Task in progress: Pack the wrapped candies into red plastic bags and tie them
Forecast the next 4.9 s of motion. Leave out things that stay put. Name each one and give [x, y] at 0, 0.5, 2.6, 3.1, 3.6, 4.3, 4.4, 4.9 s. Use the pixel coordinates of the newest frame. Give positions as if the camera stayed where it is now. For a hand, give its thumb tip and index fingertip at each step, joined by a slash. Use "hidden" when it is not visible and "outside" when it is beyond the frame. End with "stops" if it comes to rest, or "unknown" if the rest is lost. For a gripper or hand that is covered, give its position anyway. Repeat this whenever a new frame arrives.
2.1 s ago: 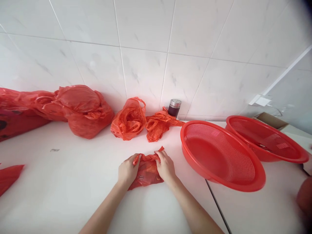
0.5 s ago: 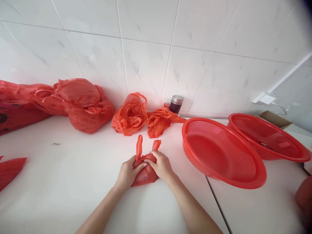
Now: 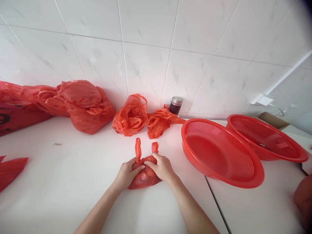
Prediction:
red plastic bag: [145, 174] [150, 172] outside outside [3, 180] stops
red plastic bag: hidden hidden hidden hidden hidden [167, 115] [167, 118] [174, 96]
left hand: [144, 164]/[143, 167] [140, 162]/[143, 161] outside [13, 179]/outside [89, 159]/[90, 149] [142, 165]/[144, 155] [147, 166]/[149, 155] [161, 151]/[162, 143]
right hand: [146, 161]/[151, 164] [156, 151]/[151, 149] [154, 154]/[153, 152] [154, 155]/[153, 153] [161, 127]/[161, 122] [165, 116]/[164, 116] [165, 119]/[165, 119] [183, 102]/[182, 92]

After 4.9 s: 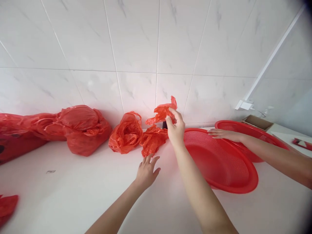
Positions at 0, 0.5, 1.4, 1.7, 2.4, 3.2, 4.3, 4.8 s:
red plastic bag: [162, 112] [155, 174] [135, 191] [136, 185] [149, 185] [148, 193] hidden hidden
red and white candy packet: hidden hidden [206, 156] [206, 156] [206, 156] [206, 156] [197, 153] [197, 155]
left hand: [158, 166]/[158, 157] [141, 170]/[143, 172] [124, 173]/[128, 181] [116, 182]/[116, 182] [139, 197]/[145, 192] [123, 201]/[133, 185] unknown
right hand: [170, 117]/[169, 109] [176, 146]/[169, 143] [143, 180]/[141, 179] [144, 180]/[142, 170] [156, 198]/[154, 191] [164, 194]/[150, 180] [196, 159]/[194, 149] [198, 161]/[193, 151]

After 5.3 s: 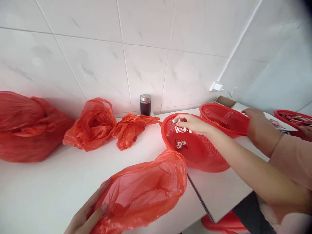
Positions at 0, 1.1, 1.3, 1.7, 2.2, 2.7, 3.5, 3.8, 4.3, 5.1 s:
red plastic bag: hidden [142, 193] [142, 190] [148, 188] [148, 191] [148, 191] [140, 188] [144, 188] [143, 188] [130, 205]
red and white candy packet: [182, 127] [149, 190] stops
handful of wrapped candies: [181, 144] [181, 144] [181, 144] [181, 144] [179, 149] [170, 139] [138, 182] stops
small red wrapped candy: hidden hidden hidden hidden [190, 159] [190, 159] hidden hidden [164, 151] [126, 213]
right hand: [176, 127]/[173, 126] [159, 169]/[154, 171] [154, 186]/[154, 186] [163, 161]/[161, 161] [181, 158]/[175, 149] [167, 151]/[167, 144] [162, 165]/[150, 160] [183, 156]/[181, 154] [160, 156]/[156, 149] [166, 149]/[165, 148]

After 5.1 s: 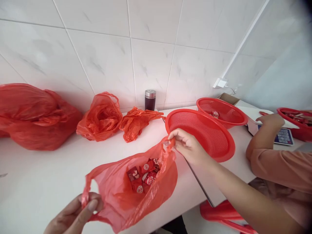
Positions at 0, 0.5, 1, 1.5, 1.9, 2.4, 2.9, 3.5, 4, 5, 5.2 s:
red plastic bag: [139, 187] [125, 181] [113, 174] [113, 182] [116, 180] [119, 180] [124, 176] [128, 172] [130, 177] [122, 177] [126, 177]
right hand: [174, 138]/[173, 137] [175, 117]/[167, 110] [150, 113]/[140, 108] [116, 133]/[108, 129] [120, 155]/[111, 149] [123, 143]/[124, 149] [150, 134]/[148, 141] [144, 146]/[144, 148] [132, 160]/[134, 154] [140, 135]/[145, 137] [137, 134]/[142, 136]

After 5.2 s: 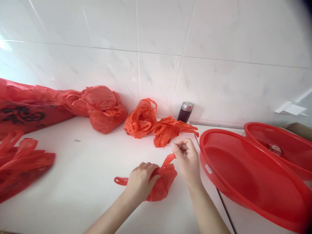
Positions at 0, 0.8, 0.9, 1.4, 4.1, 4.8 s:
red plastic bag: [158, 182] [37, 180] stops
red plastic bag: hidden hidden hidden [169, 137] [187, 191] [158, 182]
left hand: [154, 174]/[156, 168] [118, 175]/[117, 166] [145, 194]/[146, 183] [147, 180]/[148, 171] [180, 179]/[173, 171] [124, 174]/[119, 160]
right hand: [176, 144]/[179, 147] [165, 158]/[166, 157] [164, 155]/[163, 151] [169, 150]/[167, 143] [207, 200]/[200, 178] [189, 183]/[185, 173]

